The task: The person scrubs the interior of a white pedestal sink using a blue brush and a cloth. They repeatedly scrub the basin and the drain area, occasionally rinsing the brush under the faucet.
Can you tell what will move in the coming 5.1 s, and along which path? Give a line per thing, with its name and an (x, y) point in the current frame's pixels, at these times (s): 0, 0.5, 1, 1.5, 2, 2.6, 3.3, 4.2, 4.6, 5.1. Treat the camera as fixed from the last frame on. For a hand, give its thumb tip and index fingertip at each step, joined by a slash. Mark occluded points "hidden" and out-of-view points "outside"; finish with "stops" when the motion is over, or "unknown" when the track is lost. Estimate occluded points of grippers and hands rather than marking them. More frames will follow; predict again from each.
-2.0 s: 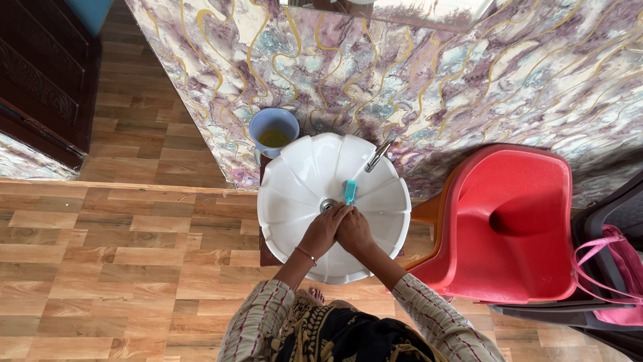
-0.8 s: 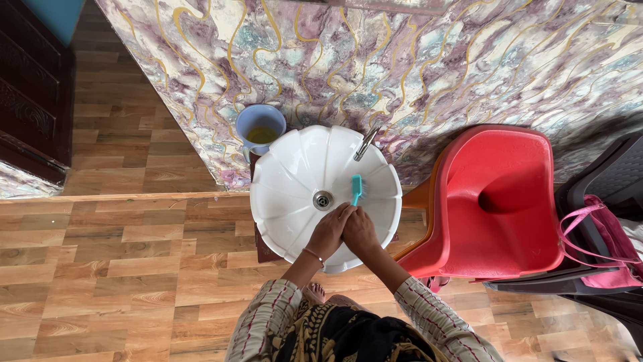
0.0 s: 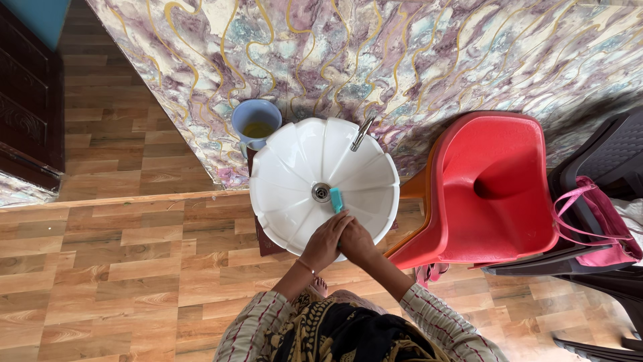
teal scrub brush: (339, 208) (341, 209) (338, 211) (331, 212) (331, 216) (334, 216) (335, 220) (329, 222) (338, 226) (333, 218)
grey striped cloth: hidden hidden hidden hidden hidden (339, 178) (339, 178) (339, 185) (346, 149) (343, 120)
left hand: (341, 243)/(351, 217) (341, 243)/(349, 217) (338, 242)/(346, 220) (336, 241)/(343, 219) (337, 246)/(343, 224) (347, 243)/(352, 221) (339, 238)/(345, 217) (337, 239)/(345, 235) (344, 246)/(352, 242) (337, 239)/(348, 233)
right hand: (340, 241)/(339, 226) (339, 240)/(341, 227) (338, 241)/(339, 229) (335, 240)/(336, 231) (335, 245)/(337, 231) (343, 245)/(343, 231) (352, 251)/(340, 239) (347, 204)/(342, 192) (359, 144)/(360, 130) (343, 136)/(339, 128)

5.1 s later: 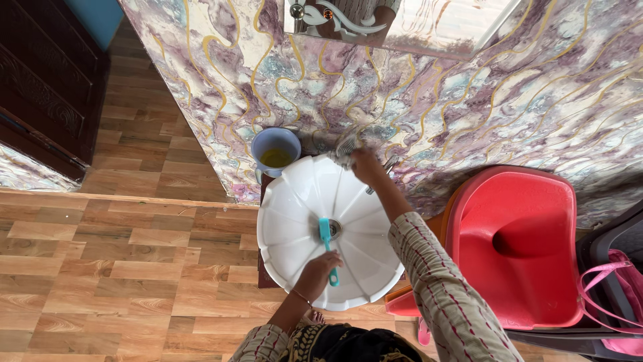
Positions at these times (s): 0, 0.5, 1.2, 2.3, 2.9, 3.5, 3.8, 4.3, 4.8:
grey striped cloth: (352, 150) (353, 153) (356, 165) (356, 163) (350, 156) stops
left hand: (328, 269)/(340, 265) (331, 270)/(340, 264) (340, 276)/(349, 275) (333, 266)/(343, 265) (339, 274)/(348, 273) (329, 254)/(334, 250) (330, 250)/(335, 242) (328, 255)/(334, 251) (337, 262)/(342, 252)
right hand: (351, 165)/(349, 156) (356, 170)/(352, 158) (356, 183)/(355, 183) (350, 197)/(354, 195) (351, 165)/(349, 156) (343, 265)/(328, 240) (335, 270)/(327, 253) (334, 272)/(328, 259) (345, 269)/(336, 262)

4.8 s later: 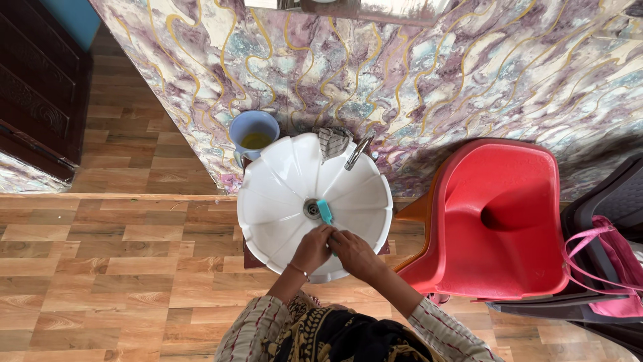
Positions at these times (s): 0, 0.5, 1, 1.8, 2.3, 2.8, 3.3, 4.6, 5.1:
teal scrub brush: (329, 222) (341, 226) (346, 219) (346, 224) (336, 235) (324, 232) (317, 229) (297, 221) (294, 229)
left hand: (331, 244)/(336, 233) (336, 246)/(341, 237) (339, 239)/(343, 232) (339, 245)/(342, 238) (331, 253)/(335, 249) (327, 248)/(329, 244) (323, 248)/(326, 243) (304, 241)/(306, 237) (303, 250)/(307, 244)
right hand: (339, 250)/(330, 243) (340, 252)/(337, 248) (338, 249)/(337, 243) (340, 253)/(340, 247) (337, 264)/(335, 261) (332, 260)/(331, 259) (328, 261)/(329, 257) (307, 252)/(306, 247) (309, 261)/(308, 257)

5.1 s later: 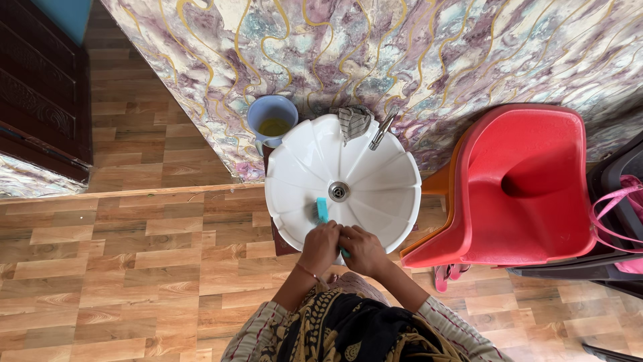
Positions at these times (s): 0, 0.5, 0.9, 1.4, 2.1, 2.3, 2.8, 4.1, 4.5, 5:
teal scrub brush: (325, 220) (323, 220) (323, 213) (324, 205) (323, 180) (329, 192) (338, 189) (332, 188) (336, 199) (339, 204)
left hand: (334, 240)/(339, 234) (334, 245)/(338, 238) (334, 237)/(337, 232) (337, 230)/(339, 226) (331, 211)/(334, 198) (336, 219)/(340, 210) (341, 219)/(348, 201) (333, 224)/(322, 195) (332, 225)/(318, 196) (332, 222)/(314, 196)
right hand: (343, 250)/(342, 247) (342, 253)/(340, 249) (341, 250)/(338, 244) (344, 242)/(338, 235) (339, 220)/(332, 215) (343, 230)/(336, 223) (346, 221)/(341, 214) (358, 221)/(342, 211) (368, 224)/(348, 215) (368, 224)/(353, 218)

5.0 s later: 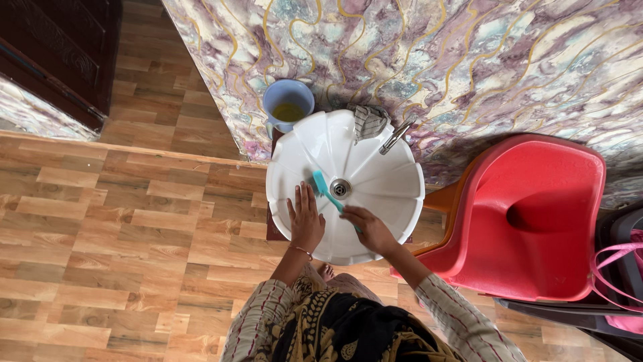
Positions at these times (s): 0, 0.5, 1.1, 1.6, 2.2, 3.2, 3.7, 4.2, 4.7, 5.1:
teal scrub brush: (331, 198) (327, 189) (325, 179) (317, 166) (323, 146) (298, 173) (304, 171) (343, 193) (362, 199) (351, 217)
left hand: (320, 215)/(307, 186) (321, 214)/(304, 186) (317, 213)/(307, 187) (312, 205)/(306, 176) (319, 192)/(312, 162) (323, 207)/(317, 185) (321, 211)/(316, 186) (321, 211)/(315, 185) (324, 214)/(323, 187) (330, 210)/(335, 184)
right hand: (355, 224)/(341, 214) (361, 215)/(342, 206) (355, 209)/(337, 198) (348, 203)/(330, 189) (341, 187)/(327, 171) (334, 198)/(314, 189) (340, 197)/(321, 188) (367, 218)/(351, 209) (368, 230)/(360, 221) (349, 243)/(346, 240)

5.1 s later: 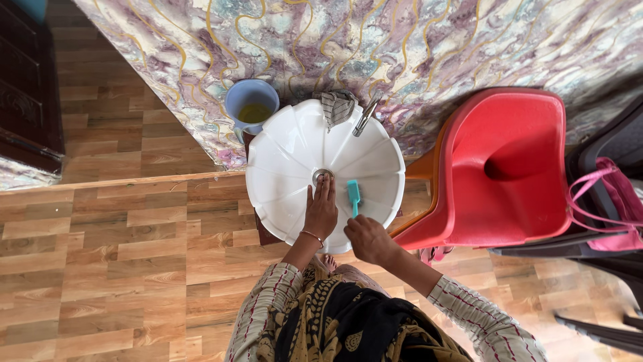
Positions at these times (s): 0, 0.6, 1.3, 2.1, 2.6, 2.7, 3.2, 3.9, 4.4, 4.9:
teal scrub brush: (355, 206) (350, 202) (355, 207) (350, 213) (358, 202) (351, 210) (352, 213) (355, 217) (369, 203) (365, 207)
left hand: (331, 204)/(330, 177) (339, 214)/(348, 197) (328, 216)/(333, 190) (324, 219)/(326, 191) (324, 216)/(327, 190) (323, 217)/(326, 191) (324, 216)/(325, 189) (323, 216)/(325, 188) stops
right hand: (359, 232)/(354, 229) (337, 225)/(334, 215) (334, 232)/(332, 223) (330, 241)/(331, 234) (336, 231)/(338, 226) (331, 234)/(333, 230) (327, 244)/(330, 239) (330, 246)/(333, 241) (339, 233)/(344, 230) (340, 233)/(342, 230)

